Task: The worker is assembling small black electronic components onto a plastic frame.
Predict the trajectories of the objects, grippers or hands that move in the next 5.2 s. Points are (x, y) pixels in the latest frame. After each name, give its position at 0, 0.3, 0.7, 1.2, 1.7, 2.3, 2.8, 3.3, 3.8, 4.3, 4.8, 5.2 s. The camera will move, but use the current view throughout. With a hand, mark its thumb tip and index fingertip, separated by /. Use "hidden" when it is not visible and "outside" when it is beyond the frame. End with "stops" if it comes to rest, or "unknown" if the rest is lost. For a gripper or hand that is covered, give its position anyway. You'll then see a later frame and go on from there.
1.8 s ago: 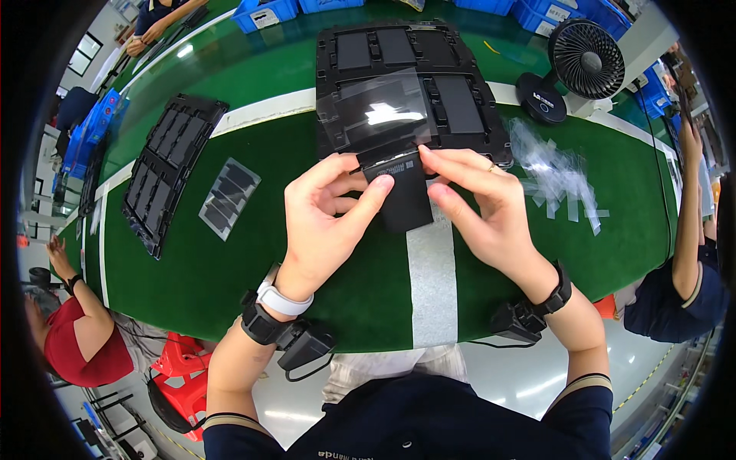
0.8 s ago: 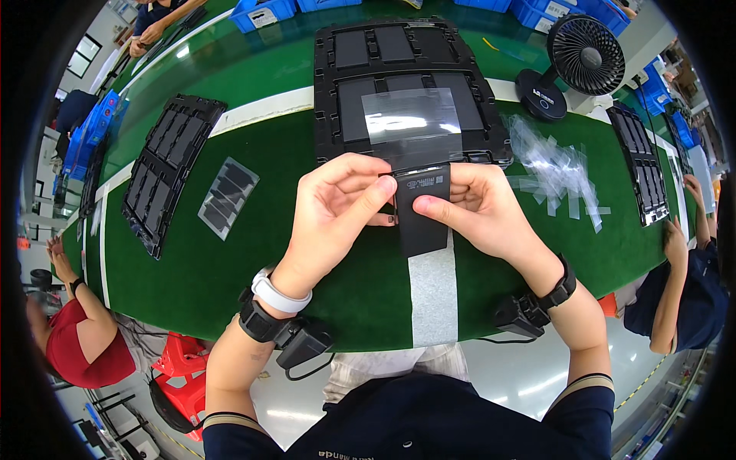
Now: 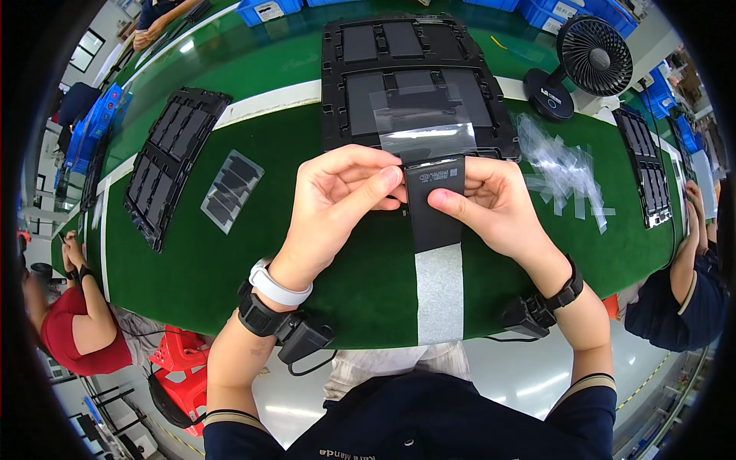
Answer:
black rectangular phone battery: (435, 205) (436, 200) (434, 204) (426, 201) (411, 198) (418, 194) (424, 195) (420, 215) (440, 172) (441, 179) (466, 85) (445, 44)
left hand: (393, 175)/(401, 163) (394, 180)/(400, 164) (400, 194)/(400, 180) (407, 193)/(401, 180) (401, 182)/(395, 174) (414, 199)/(429, 188) (420, 202)/(426, 191) (417, 220)/(403, 229) (396, 177)/(422, 202) (412, 197)/(429, 210) (414, 221)/(426, 213) (411, 217)/(423, 210)
right hand: (429, 199)/(417, 179) (429, 197)/(416, 176) (427, 208)/(411, 185) (418, 205)/(414, 187) (426, 194)/(422, 163) (447, 190)/(438, 143) (463, 162)/(447, 168) (451, 212)/(465, 219) (449, 180)/(450, 167) (452, 175)/(442, 121) (461, 64)/(463, 50) (436, 71)/(445, 61)

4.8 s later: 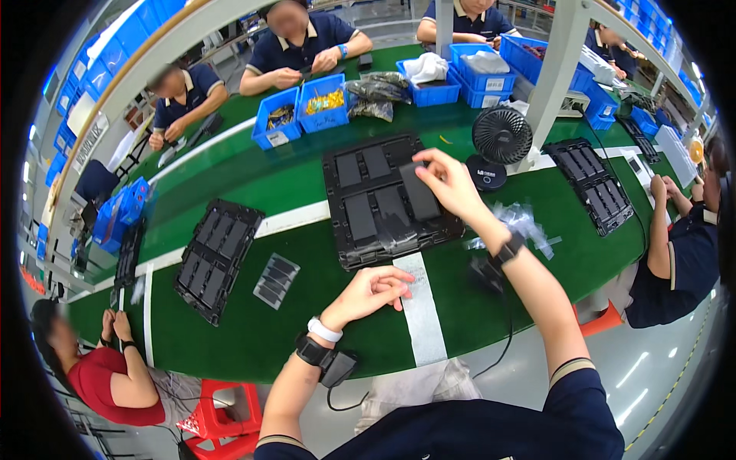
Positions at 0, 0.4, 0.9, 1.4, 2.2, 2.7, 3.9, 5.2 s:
black rectangular phone battery: (419, 191) (406, 155) stops
black rectangular phone battery: (376, 162) (376, 162) (376, 162) (376, 162) (376, 162) (376, 161) (388, 264) (400, 276)
clear film sheet with black adhesive strips: (393, 231) (393, 231) (373, 250) (380, 259) (408, 301) stops
left hand: (403, 287)/(411, 281) (401, 285)/(410, 279) (348, 248)/(350, 242) (366, 268)/(358, 253) (397, 297)/(400, 282) (402, 305)/(402, 290) (381, 266)/(376, 250) (399, 279)/(406, 276)
right hand: (417, 171)/(417, 160) (405, 174)/(412, 163) (376, 248)/(393, 232) (438, 225)/(437, 220) (392, 185)/(389, 176) (379, 176)/(384, 155) (401, 263)/(397, 245) (419, 251)/(403, 244)

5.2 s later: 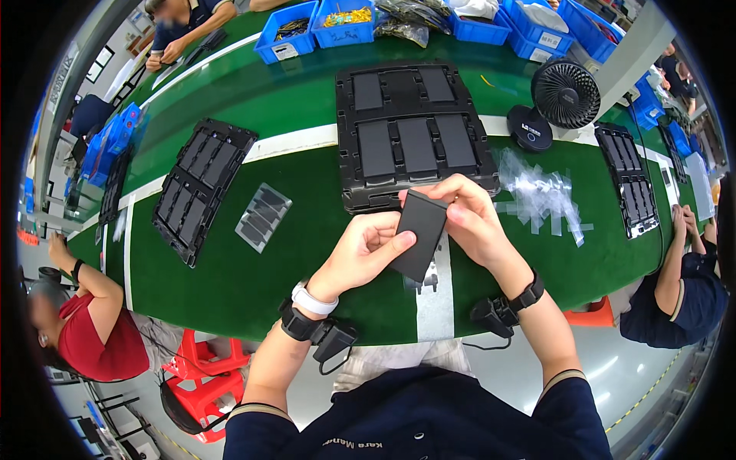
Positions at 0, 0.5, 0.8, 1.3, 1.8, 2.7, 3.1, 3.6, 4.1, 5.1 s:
black rectangular phone battery: (419, 235) (467, 255) (464, 261) (459, 270) (457, 270) (414, 218) (394, 213) (406, 235) (405, 225) (404, 221)
clear film sheet with black adhesive strips: (423, 277) (418, 270) (419, 273) (422, 274) (421, 273) (398, 175) (382, 176) (402, 183) (405, 175) (409, 181)
left hand: (412, 234)/(421, 230) (417, 252)/(419, 237) (418, 268)/(421, 249) (421, 273)/(423, 253) (421, 275)/(423, 254) (403, 225)/(397, 182) (387, 205)/(381, 185) (397, 221)/(390, 203) (384, 210)/(383, 196) (393, 216)/(392, 204)
right hand: (445, 205)/(425, 193) (464, 282)/(459, 222) (465, 285)/(457, 255) (461, 299)/(449, 276) (460, 298)/(449, 278) (422, 221)/(417, 188) (417, 203)/(407, 182) (414, 206)/(412, 211) (403, 219)/(400, 205) (402, 216)/(401, 206)

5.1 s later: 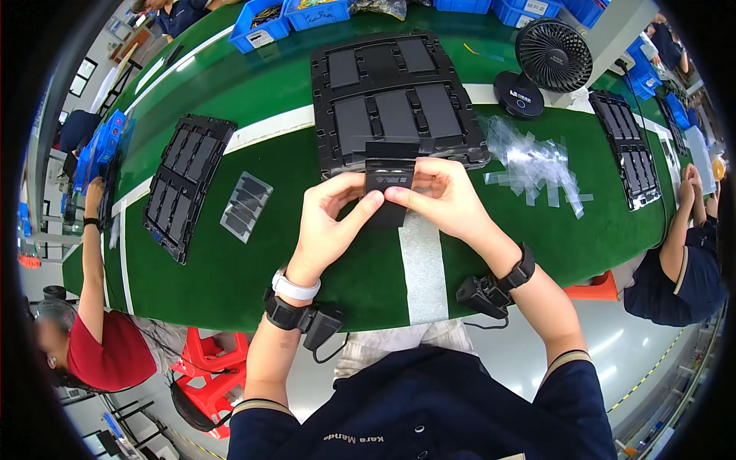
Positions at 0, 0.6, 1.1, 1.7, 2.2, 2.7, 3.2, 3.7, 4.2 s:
black rectangular phone battery: (388, 198) (380, 197) (381, 188) (382, 192) (366, 207) (389, 197) (393, 207) (391, 208) (413, 85)
clear film sheet with black adhesive strips: (391, 155) (435, 132) (435, 132) (435, 132) (435, 132) (435, 132) (435, 132) (435, 132) hidden
left hand: (378, 194)/(376, 181) (372, 184)/(375, 179) (377, 187)/(393, 193) (379, 193)/(387, 198) (366, 201)/(357, 210) (366, 181)/(386, 206) (379, 195)/(381, 179) (377, 200)/(377, 168) (379, 183)/(374, 158)
right hand: (388, 193)/(387, 183) (411, 165)/(402, 154) (402, 176)/(398, 140) (406, 164)/(398, 170) (390, 194)/(401, 208) (395, 197)/(395, 179) (394, 204)/(385, 159) (395, 205)/(406, 167) (414, 86)/(429, 55)

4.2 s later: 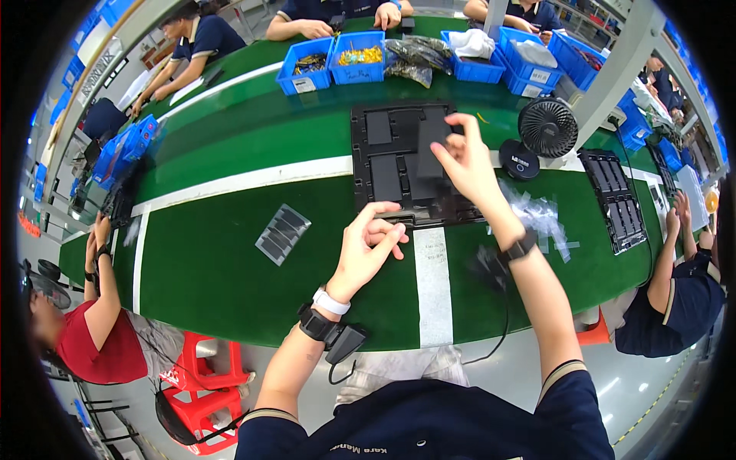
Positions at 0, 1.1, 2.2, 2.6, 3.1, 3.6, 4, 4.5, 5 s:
black rectangular phone battery: (432, 149) (408, 124) stops
black rectangular phone battery: (378, 128) (378, 128) (378, 128) (378, 128) (380, 128) (384, 123) (396, 228) (399, 222) (393, 222)
clear film sheet with black adhesive strips: hidden (414, 208) (421, 262) (426, 253) (426, 258) (422, 273) stops
left hand: (399, 228)/(395, 207) (394, 229)/(388, 211) (411, 260)/(415, 240) (422, 265)/(425, 230) (422, 263)/(421, 252) (410, 232)/(412, 222) (393, 220)/(395, 206) (386, 226)/(381, 210) (373, 215)/(370, 212)
right hand: (431, 149)/(445, 124) (426, 214)/(423, 189) (538, 180)/(529, 173) (523, 229)/(531, 201) (391, 147)/(390, 133) (394, 123)/(394, 119) (411, 244)/(411, 200) (404, 231)/(404, 206) (397, 222)/(394, 206)

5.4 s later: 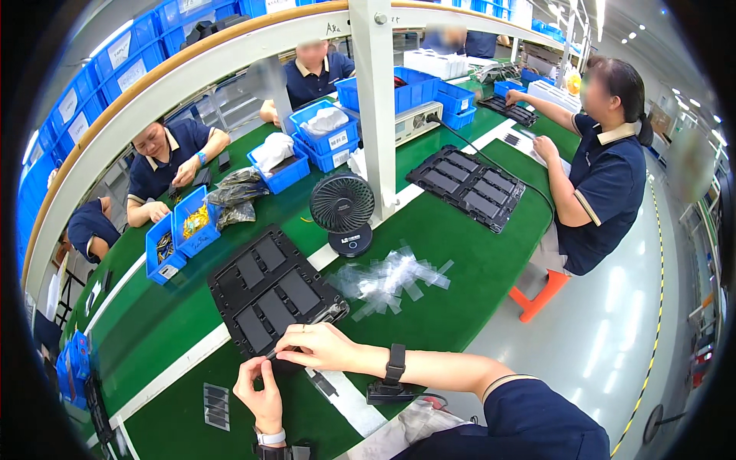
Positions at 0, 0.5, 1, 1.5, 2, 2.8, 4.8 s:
black rectangular phone battery: (279, 362) (277, 360) (277, 359) (280, 360) (289, 365) (349, 358) (347, 382)
left hand: (264, 361)/(262, 360) (262, 362)/(260, 359) (266, 360)/(262, 356) (266, 359)/(265, 357) (284, 371)/(289, 366) (302, 368)/(302, 368) (341, 389)/(331, 379)
right hand: (283, 358)/(282, 350) (281, 361)/(280, 349) (281, 355)/(280, 347) (282, 355)/(276, 345) (286, 344)/(275, 341) (357, 376)/(320, 344) (378, 387)/(357, 381)

